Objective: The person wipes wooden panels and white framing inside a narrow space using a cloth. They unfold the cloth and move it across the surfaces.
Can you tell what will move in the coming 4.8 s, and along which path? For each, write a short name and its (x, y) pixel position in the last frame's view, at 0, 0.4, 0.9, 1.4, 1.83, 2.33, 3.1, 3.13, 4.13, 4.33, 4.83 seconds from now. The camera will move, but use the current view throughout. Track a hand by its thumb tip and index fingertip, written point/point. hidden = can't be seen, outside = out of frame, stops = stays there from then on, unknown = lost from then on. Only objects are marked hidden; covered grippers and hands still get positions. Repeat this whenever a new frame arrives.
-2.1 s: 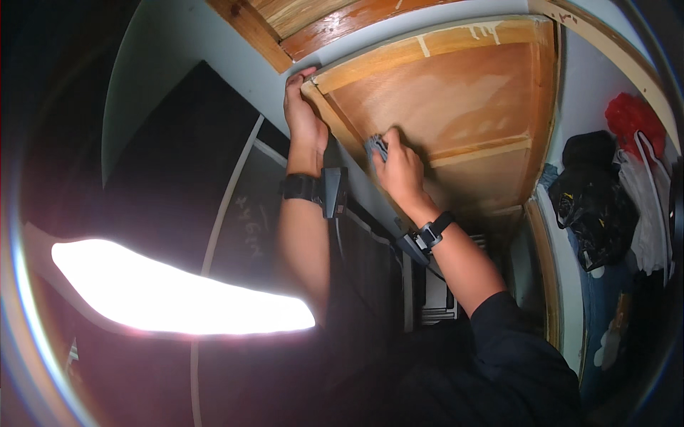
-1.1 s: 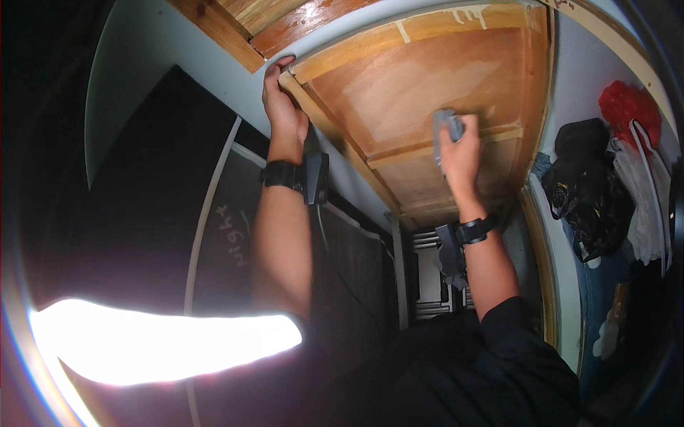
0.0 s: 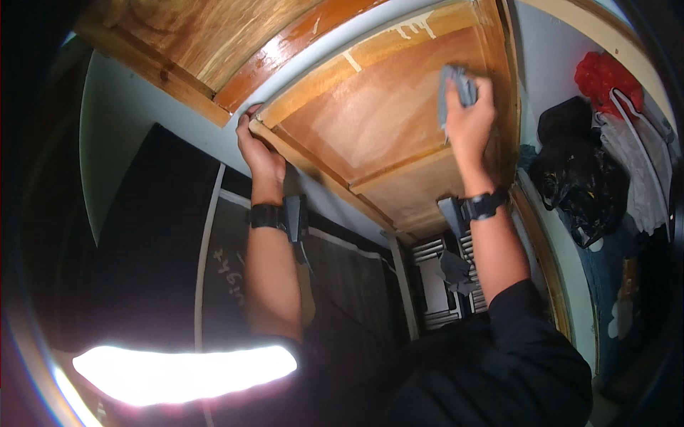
grey cloth: (456, 90) (349, 180) (437, 97) (357, 180) (390, 128) (367, 150) (365, 117) (358, 130) (323, 143) (377, 119) (346, 137)
right hand: (447, 88)/(459, 84) (351, 186)/(357, 175) (431, 91)/(446, 88) (359, 181)/(367, 170) (387, 127)/(397, 121) (368, 152)/(375, 145) (366, 118)/(376, 112) (357, 131)/(366, 124) (326, 150)/(334, 136) (374, 118)/(388, 111) (343, 148)/(352, 137)

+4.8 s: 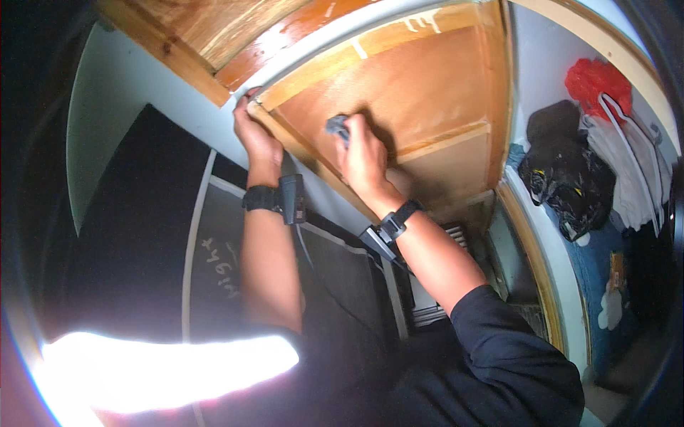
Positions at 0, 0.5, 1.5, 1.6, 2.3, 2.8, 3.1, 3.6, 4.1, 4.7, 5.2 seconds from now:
grey cloth: (339, 127) (405, 129) (473, 119) (470, 120) (393, 149) (401, 146) (398, 151) (394, 155) (401, 154) stops
left hand: (241, 100)/(257, 90) (229, 104)/(246, 93) (234, 102)/(253, 91) (234, 102)/(252, 91) (241, 102)/(256, 91) (251, 98)/(255, 85) (250, 100)/(256, 93) (239, 108)/(250, 102) (218, 126)/(253, 99) (250, 103)/(257, 97) (255, 101)/(258, 95)
right hand: (335, 139)/(345, 128) (413, 135)/(415, 128) (467, 116)/(478, 116) (464, 116)/(475, 117) (390, 151)/(401, 147) (396, 152)/(408, 145) (395, 156)/(407, 149) (392, 161)/(404, 151) (397, 159)/(411, 150) stops

